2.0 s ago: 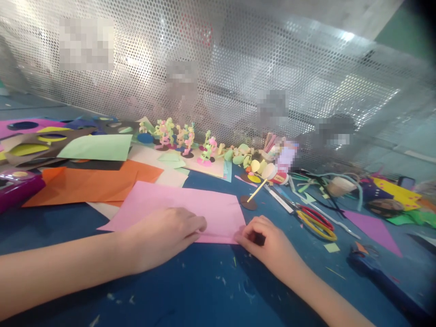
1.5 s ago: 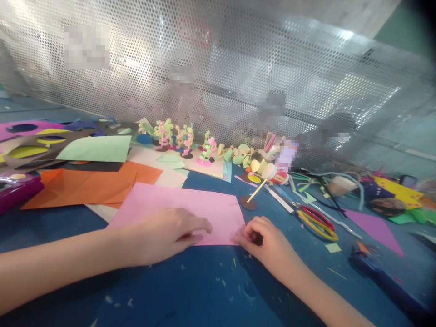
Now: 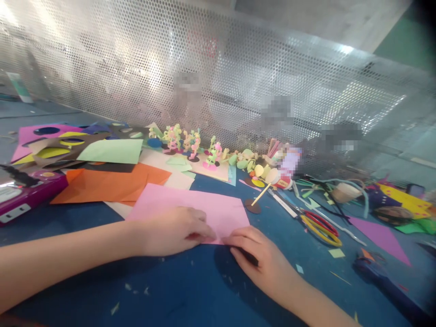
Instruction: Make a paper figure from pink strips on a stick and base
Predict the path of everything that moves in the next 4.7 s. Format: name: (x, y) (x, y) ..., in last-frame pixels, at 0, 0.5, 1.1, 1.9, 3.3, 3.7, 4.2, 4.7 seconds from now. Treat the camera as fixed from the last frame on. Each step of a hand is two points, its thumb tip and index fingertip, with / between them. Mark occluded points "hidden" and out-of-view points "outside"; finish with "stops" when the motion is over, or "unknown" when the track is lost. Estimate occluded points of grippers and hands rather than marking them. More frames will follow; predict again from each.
left hand: (201, 237)/(215, 244) (180, 233)/(185, 239) (179, 234)/(180, 241) (173, 239)/(175, 234) (125, 234)/(133, 236) (126, 232)/(131, 235) (117, 231)/(131, 230) (115, 231)/(132, 239)
right hand: (237, 250)/(223, 245) (232, 258)/(215, 246) (209, 262)/(193, 243) (197, 263)/(180, 243) (174, 263)/(158, 242) (166, 263)/(152, 242) (170, 263)/(155, 241) (227, 264)/(212, 246)

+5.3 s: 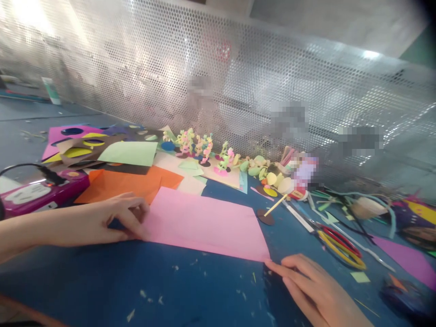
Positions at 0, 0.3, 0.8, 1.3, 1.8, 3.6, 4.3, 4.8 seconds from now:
pink paper sheet: (204, 223) (205, 223) (200, 220) (199, 218) (199, 217) (196, 219) (225, 215) (228, 245)
left hand: (134, 231)/(146, 241) (137, 231)/(146, 238) (237, 247)/(235, 247) (246, 257)/(251, 255) (249, 259)/(258, 263) unknown
right hand: (286, 285)/(267, 264) (277, 266)/(270, 253) (263, 256)/(263, 259) (264, 254)/(264, 258) (264, 254)/(264, 252) (260, 265)/(248, 257) (277, 208)/(278, 216) (262, 226)/(247, 234)

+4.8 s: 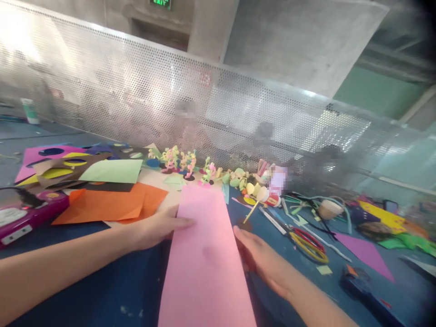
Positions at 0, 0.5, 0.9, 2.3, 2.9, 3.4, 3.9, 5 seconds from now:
pink paper sheet: (206, 250) (202, 247) (207, 246) (196, 211) (192, 204) (177, 179) (180, 183) (182, 185)
red and yellow scissors: (300, 238) (300, 238) (300, 238) hidden hidden (261, 254) (255, 247) (257, 248)
left hand: (199, 222)/(203, 212) (194, 215)/(199, 221) (193, 216)/(198, 217) (182, 197)/(188, 195) (178, 191)/(183, 188) (165, 177)/(169, 171) (166, 179)/(171, 175) (168, 180)/(172, 176)
right hand: (233, 229)/(223, 239) (233, 218)/(230, 230) (231, 227)/(231, 234) unknown

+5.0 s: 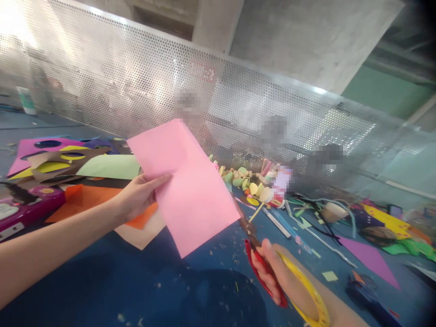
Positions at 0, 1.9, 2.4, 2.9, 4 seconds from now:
pink paper sheet: (185, 184) (189, 190) (190, 192) (190, 192) (194, 193)
red and yellow scissors: (266, 256) (262, 253) (261, 253) (259, 254) (258, 248)
left hand: (170, 178)/(175, 174) (174, 182)/(179, 177) (175, 182)/(180, 178) stops
right hand: (259, 240)/(262, 271) (258, 235)/(251, 267) unknown

